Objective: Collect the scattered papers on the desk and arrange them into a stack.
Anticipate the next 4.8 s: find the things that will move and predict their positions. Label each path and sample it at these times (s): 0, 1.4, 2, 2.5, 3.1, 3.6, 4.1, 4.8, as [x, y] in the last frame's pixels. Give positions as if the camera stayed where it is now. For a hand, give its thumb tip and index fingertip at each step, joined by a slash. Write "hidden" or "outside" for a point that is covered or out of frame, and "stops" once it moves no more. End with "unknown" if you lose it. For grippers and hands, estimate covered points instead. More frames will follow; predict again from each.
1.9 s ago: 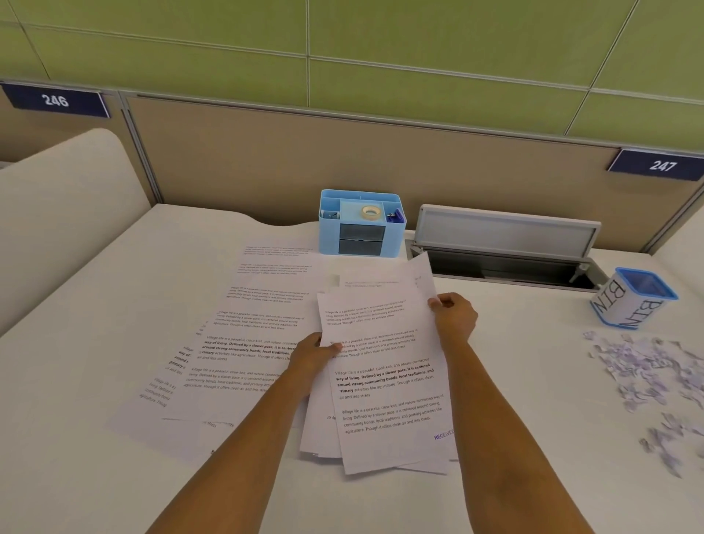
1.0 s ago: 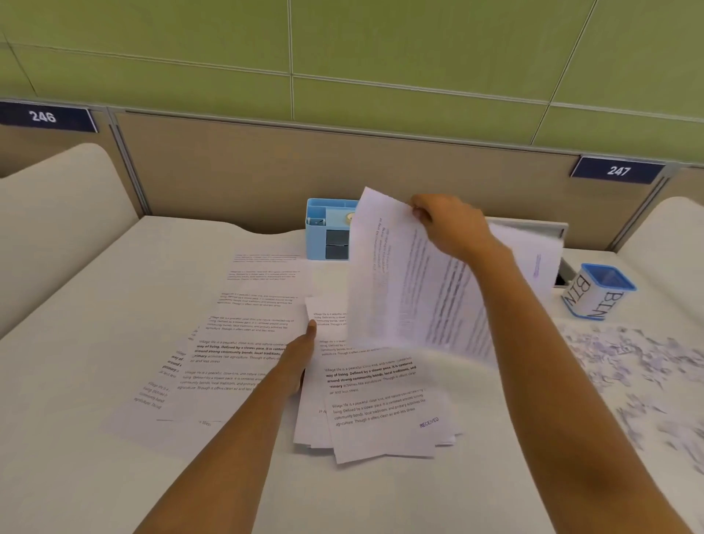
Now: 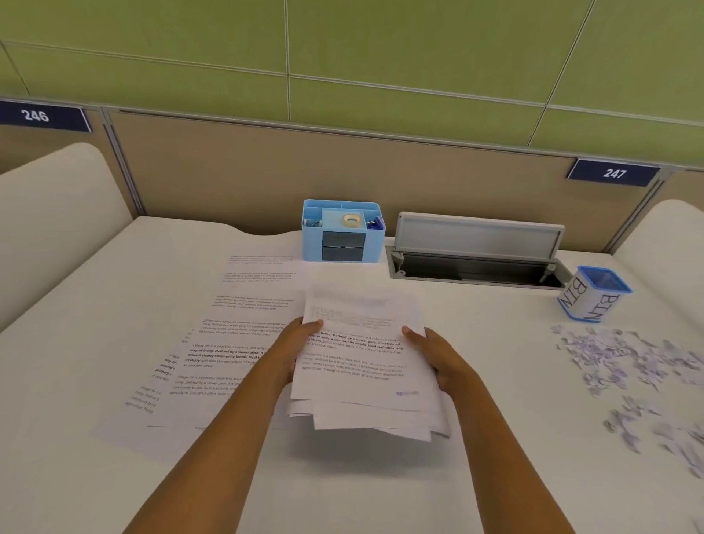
stack of printed papers: [363, 361] [385, 283] [381, 284] [401, 280] [406, 279] [399, 282] [395, 297] [392, 310]
printed paper sheet: [223, 366] [223, 366] [223, 366] [223, 366] [238, 363] [237, 360] [211, 338] [258, 341]
printed paper sheet: [145, 402] [145, 402] [145, 402] [145, 402] [202, 438] [208, 436] [190, 420] [174, 263]
left hand: [328, 326]/[329, 323] [353, 289]/[350, 271] [350, 301]/[346, 284] [249, 322]/[246, 303] [228, 351]/[158, 348] [212, 356]/[173, 352] [171, 303]/[169, 293] [105, 220]/[109, 207]
right hand: [400, 335]/[396, 335] [410, 311]/[412, 291] [394, 327]/[399, 309] [427, 298]/[431, 286] [437, 295]/[443, 284] [431, 298]/[436, 287] [427, 310]/[430, 299] [424, 321]/[427, 310]

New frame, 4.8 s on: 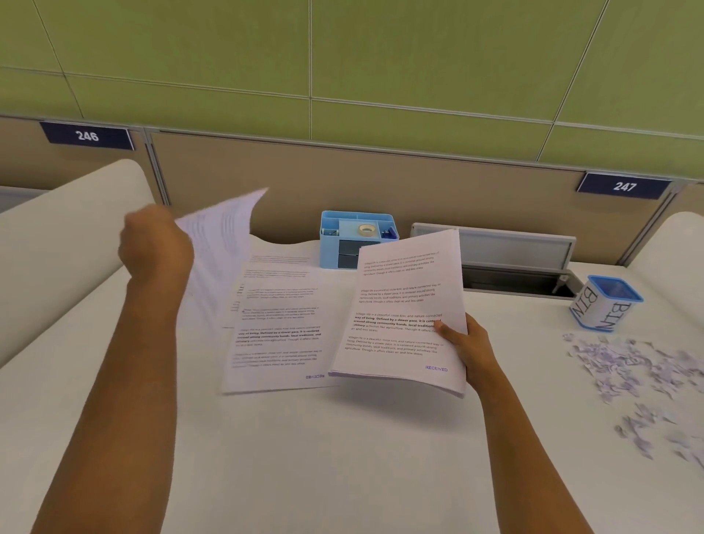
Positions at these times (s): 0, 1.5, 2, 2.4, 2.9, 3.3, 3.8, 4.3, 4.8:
stack of printed papers: [405, 312] [396, 285] [400, 292] [413, 313] [438, 305] [436, 297] [433, 292] [426, 296] [435, 314]
printed paper sheet: [280, 336] [285, 330] [288, 331] [344, 313] [357, 315] [343, 336] [321, 344] [322, 345] [315, 256]
left hand: [156, 222]/[158, 212] [274, 336]/[237, 330] [272, 341]/[247, 336] [277, 302]/[271, 299] [363, 342]/[353, 320] [337, 343]/[321, 331] [328, 344]/[287, 331] [305, 341]/[272, 332] [273, 247]/[275, 247]
right hand: [435, 322]/[438, 312] [429, 304]/[434, 291] [435, 310]/[439, 298] [444, 330]/[449, 319] [463, 324]/[470, 314] [461, 316]/[469, 305] [458, 311]/[466, 301] [454, 315]/[460, 304] [458, 332]/[464, 321]

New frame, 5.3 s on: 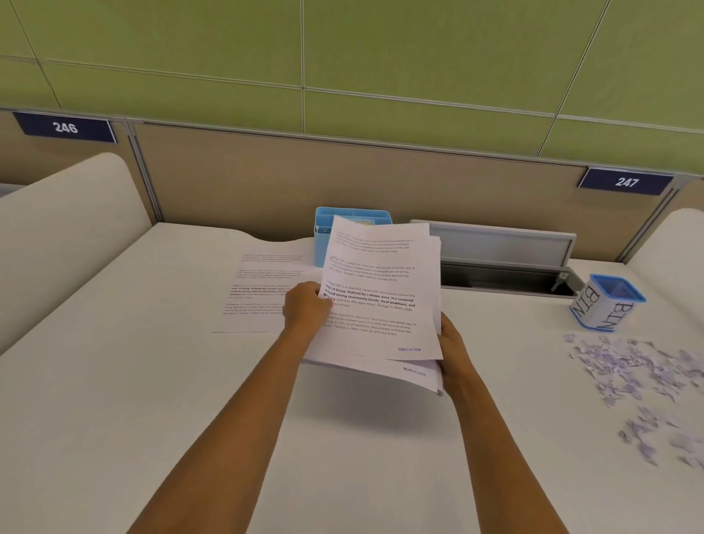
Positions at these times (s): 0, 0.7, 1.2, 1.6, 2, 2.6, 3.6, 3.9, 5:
stack of printed papers: [383, 314] [383, 279] [387, 257] [392, 269] [389, 296] [374, 306] [369, 272] [368, 300] [359, 267]
printed paper sheet: [259, 292] [259, 292] [271, 273] [275, 265] [275, 175] [365, 300] hidden hidden hidden
left hand: [331, 291]/[325, 291] [295, 283]/[293, 280] [257, 311]/[212, 311] [236, 292]/[232, 295] [231, 230]/[233, 219] [320, 287]/[291, 277] [334, 285]/[326, 258] [338, 301]/[339, 279] [310, 272]/[304, 257]
right hand: [413, 322]/[412, 311] [416, 303]/[423, 286] [416, 283]/[425, 267] [419, 295]/[427, 280] [420, 317]/[426, 303] [416, 317]/[408, 310] [400, 299]/[410, 281] [392, 318]/[393, 300] [396, 307]/[402, 291]

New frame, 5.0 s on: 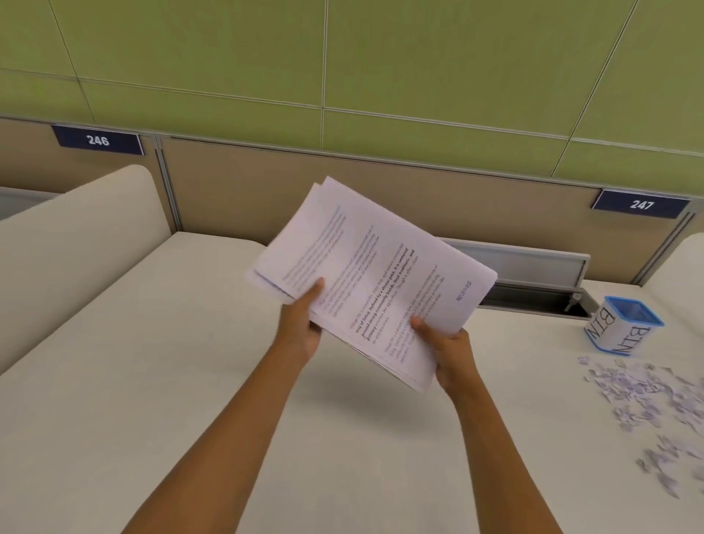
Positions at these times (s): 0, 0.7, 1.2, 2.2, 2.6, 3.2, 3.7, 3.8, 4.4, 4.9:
stack of printed papers: [374, 281] [378, 306] [384, 321] [394, 315] [367, 296] [350, 385] [375, 367] [373, 354] [376, 332] [378, 328]
left hand: [326, 284]/[320, 270] [322, 291]/[317, 282] [326, 303]/[321, 292] [307, 297]/[302, 294] [353, 308]/[348, 297] [321, 351]/[333, 346] [304, 315]/[307, 312] [312, 328]/[317, 330] [326, 324]/[323, 315] [323, 325]/[321, 314]
right hand: [410, 322]/[415, 307] [433, 322]/[436, 310] [443, 334]/[445, 315] [438, 347]/[439, 337] [382, 336]/[396, 322] [419, 326]/[419, 310] [438, 345]/[436, 338] [437, 343]/[433, 340] [431, 350]/[432, 330] [427, 349]/[438, 336]

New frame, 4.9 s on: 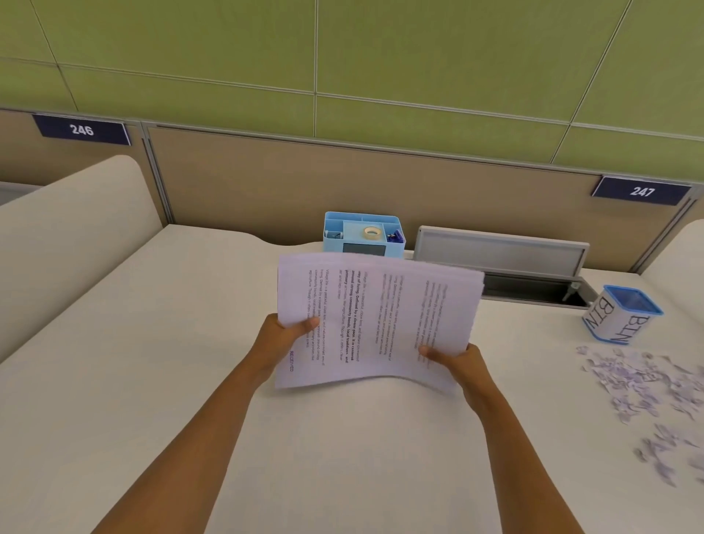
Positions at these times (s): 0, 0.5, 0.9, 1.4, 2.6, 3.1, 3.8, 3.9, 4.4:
stack of printed papers: [374, 322] [382, 275] [371, 324] [370, 292] [288, 283] [256, 274] [271, 275] [272, 274] [274, 270]
left hand: [318, 319]/[316, 307] [353, 312]/[346, 298] [325, 292]/[339, 294] [332, 296]/[334, 286] [251, 286]/[254, 280] [213, 268]/[213, 262] [234, 269]/[233, 264] [235, 268]/[236, 264] [241, 269]/[234, 264]
right hand: [424, 343]/[435, 328] [392, 303]/[402, 285] [400, 334]/[396, 317] [392, 318]/[395, 304] [315, 298]/[338, 281] [274, 283]/[299, 273] [289, 284]/[313, 277] [292, 284]/[315, 277] [293, 276]/[317, 264]

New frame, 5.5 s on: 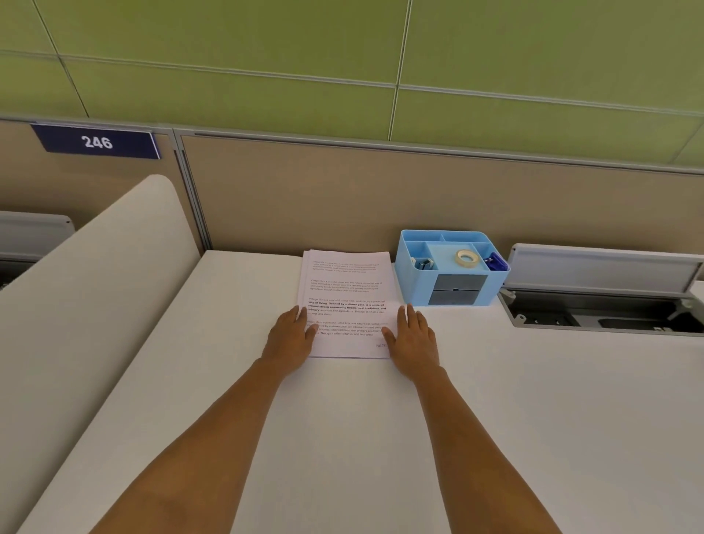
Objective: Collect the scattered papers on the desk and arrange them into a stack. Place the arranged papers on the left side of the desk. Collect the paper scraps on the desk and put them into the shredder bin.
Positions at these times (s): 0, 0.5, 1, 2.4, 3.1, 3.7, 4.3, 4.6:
left hand: [314, 323]/[301, 305] [375, 384]/[366, 357] [486, 453]/[464, 413] outside outside outside stops
right hand: [384, 326]/[403, 304] [447, 395]/[458, 358] [557, 475]/[557, 427] outside outside outside outside outside

